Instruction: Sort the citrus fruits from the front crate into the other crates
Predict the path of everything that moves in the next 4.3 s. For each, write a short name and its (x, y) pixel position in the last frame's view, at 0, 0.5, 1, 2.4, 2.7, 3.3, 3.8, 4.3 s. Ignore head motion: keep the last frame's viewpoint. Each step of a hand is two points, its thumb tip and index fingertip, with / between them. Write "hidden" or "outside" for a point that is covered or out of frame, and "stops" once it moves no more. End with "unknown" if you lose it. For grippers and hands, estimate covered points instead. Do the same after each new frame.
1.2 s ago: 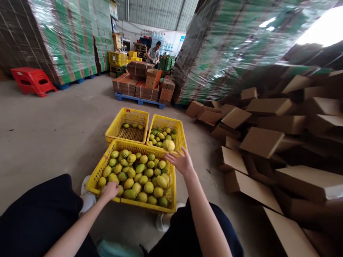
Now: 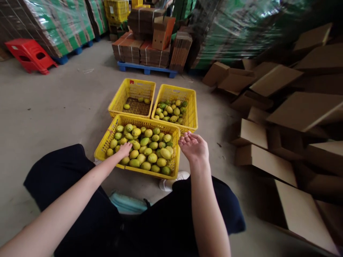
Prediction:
large ridged yellow lemon: hidden hidden hidden (150, 139) (175, 138) (178, 141) stops
left hand: (131, 154)/(134, 148) (121, 154)/(119, 147) (124, 158)/(121, 146) (137, 123)/(137, 131) (132, 149)/(135, 147) (135, 150)/(133, 148) (137, 149)/(137, 143) (138, 136)/(138, 136)
right hand: (189, 135)/(191, 132) (186, 135)/(188, 132) (180, 133)/(182, 131) (140, 141)/(146, 128) (171, 130)/(173, 129) (180, 130)/(178, 132) (176, 131)/(176, 134) (179, 132)/(178, 135)

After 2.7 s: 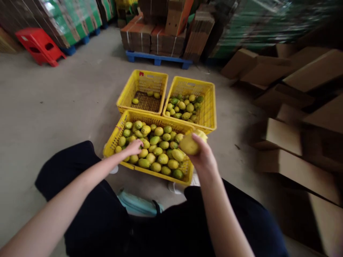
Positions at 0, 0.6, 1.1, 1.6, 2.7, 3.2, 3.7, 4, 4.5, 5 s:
large ridged yellow lemon: (192, 142) (197, 147) (193, 147) (195, 149) (182, 148) (180, 134) (172, 127) (173, 128) (165, 132) (168, 133)
yellow lemon with green tip: hidden hidden hidden hidden (142, 150) (153, 115) (153, 124) (152, 124) (149, 126) (147, 128)
left hand: (140, 147)/(142, 145) (142, 148)/(140, 145) (144, 147)/(145, 141) (146, 134)/(146, 133) (147, 148)/(143, 146) (153, 125)/(157, 111) (157, 131)/(155, 115) (157, 135)/(156, 116) (152, 122)/(149, 118) (143, 120)/(150, 119)
right hand: (189, 132)/(190, 131) (201, 134)/(196, 135) (196, 135)/(194, 137) (198, 136)/(196, 138) (183, 135)/(182, 137) (183, 135)/(182, 126) (170, 131)/(178, 118) (166, 134)/(176, 119) (166, 126)/(166, 125) (176, 122)/(170, 122)

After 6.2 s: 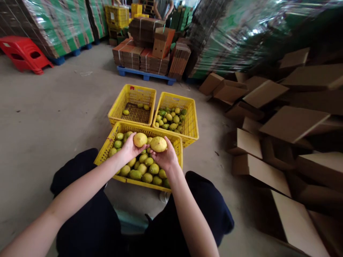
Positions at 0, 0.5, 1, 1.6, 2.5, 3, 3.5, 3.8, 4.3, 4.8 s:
large ridged yellow lemon: (159, 144) (158, 143) (162, 140) (162, 138) (162, 139) (161, 139) (161, 140) (160, 140) (161, 136) (158, 144)
yellow lemon with green tip: (140, 140) (142, 140) (144, 135) (146, 136) (145, 136) (145, 136) (145, 137) (145, 137) (140, 136) (140, 133)
left hand: (137, 133)/(144, 135) (144, 132)/(145, 135) (153, 144)/(146, 129) (150, 146)/(149, 124) (149, 147)/(149, 125) (149, 147)/(149, 124) (149, 148)/(150, 125) (148, 148)/(149, 125) (141, 129)/(143, 129) (138, 125)/(144, 123)
right hand: (163, 137)/(153, 139) (161, 136)/(155, 138) (154, 143)/(159, 137) (156, 148)/(166, 126) (154, 150)/(166, 126) (153, 149)/(164, 127) (152, 150)/(164, 128) (151, 148)/(163, 127) (154, 142)/(162, 134) (156, 139)/(157, 139)

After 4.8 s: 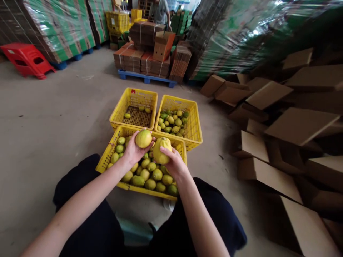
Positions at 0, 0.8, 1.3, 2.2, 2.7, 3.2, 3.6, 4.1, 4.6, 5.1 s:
large ridged yellow lemon: (162, 151) (162, 154) (162, 155) (161, 148) (157, 153) (157, 152) (160, 151) (165, 147) (168, 145) (165, 149)
yellow lemon with green tip: (143, 138) (148, 146) (147, 152) (143, 148) (141, 151) (144, 148) (141, 141) (145, 139) (151, 137) (141, 135)
left hand: (140, 130)/(146, 128) (152, 136)/(153, 131) (152, 143)/(151, 139) (141, 130)/(142, 134) (136, 139)/(140, 139) (140, 139)/(144, 138) (140, 132)/(145, 132) (139, 132)/(149, 137) (156, 148)/(151, 129) (136, 124)/(147, 127)

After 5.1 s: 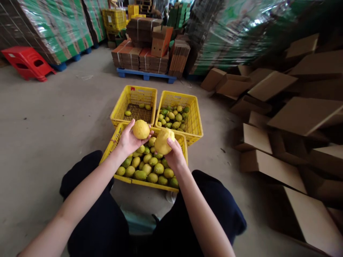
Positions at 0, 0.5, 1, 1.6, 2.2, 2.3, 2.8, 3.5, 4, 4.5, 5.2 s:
large ridged yellow lemon: (165, 141) (165, 145) (167, 146) (168, 144) (171, 139) (174, 138) (167, 136) (166, 145) stops
left hand: (135, 119)/(146, 122) (136, 126)/(143, 124) (133, 122)/(142, 123) (136, 125)/(151, 130) (154, 137)/(147, 125) (154, 142)/(148, 126) (154, 143)/(153, 128) (140, 123)/(147, 126) (137, 122)/(147, 128) (140, 125)/(148, 126) (141, 129)/(149, 126)
right hand: (164, 138)/(163, 134) (172, 134)/(168, 134) (173, 136)/(164, 136) (173, 138)/(164, 137) (166, 138)/(173, 133) (166, 140)/(175, 131) (162, 142)/(168, 131) (168, 135)/(163, 138) (174, 134)/(167, 137) (170, 136)/(167, 137) (170, 139)/(163, 139)

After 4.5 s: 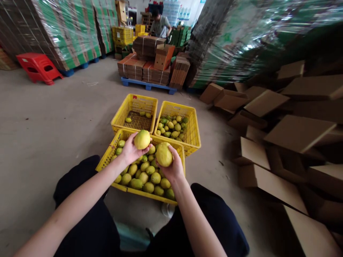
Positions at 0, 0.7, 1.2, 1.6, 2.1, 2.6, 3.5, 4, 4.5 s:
large ridged yellow lemon: (164, 154) (165, 155) (176, 159) (181, 164) (137, 226) (177, 136) hidden hidden hidden
yellow lemon with green tip: hidden hidden (132, 191) (142, 119) (127, 126) stops
left hand: (139, 133)/(148, 134) (140, 136)/(148, 133) (148, 167)/(144, 168) (132, 125)/(133, 131) (126, 174)/(124, 168) (125, 174)/(123, 171) (125, 180)/(122, 173) unknown
right hand: (168, 144)/(165, 146) (168, 148)/(161, 147) (182, 148)/(175, 149) (185, 154)/(178, 155) (132, 212)/(130, 218) (175, 145)/(169, 144) (155, 183)/(159, 180) (137, 160)/(140, 156) (138, 176)/(137, 170)

